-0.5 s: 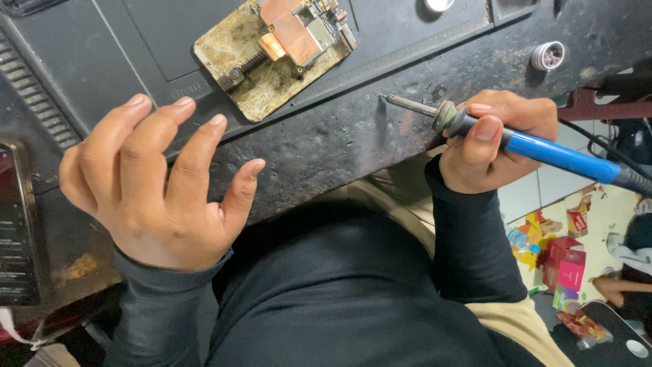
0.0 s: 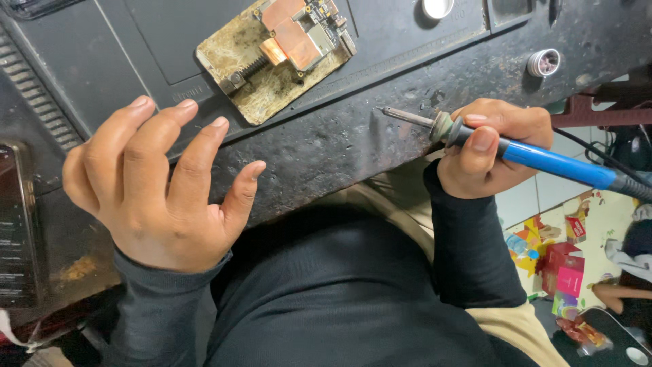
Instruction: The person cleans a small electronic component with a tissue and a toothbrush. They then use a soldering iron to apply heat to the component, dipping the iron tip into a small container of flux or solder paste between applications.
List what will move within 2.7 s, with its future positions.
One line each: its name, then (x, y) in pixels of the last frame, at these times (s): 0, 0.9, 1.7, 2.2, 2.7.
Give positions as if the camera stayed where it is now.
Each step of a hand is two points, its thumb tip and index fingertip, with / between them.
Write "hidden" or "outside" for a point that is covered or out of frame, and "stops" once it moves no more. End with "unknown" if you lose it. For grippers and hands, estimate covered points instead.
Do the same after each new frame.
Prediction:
blue-handled soldering iron: (511, 150) (513, 150) (520, 81) (509, 35) (495, 37)
metal clamp holder with phone circuit board: (276, 55) (276, 55) (264, 41) (272, 28) (277, 27)
left hand: (257, 165)/(217, 128) (253, 160)/(214, 123) (228, 86)/(217, 89) (291, 116)/(252, 93) (290, 103)/(256, 93)
right hand: (485, 130)/(483, 121) (484, 126)/(479, 120) (481, 45)/(487, 48) (476, 3)/(476, 16) (466, 6)/(468, 24)

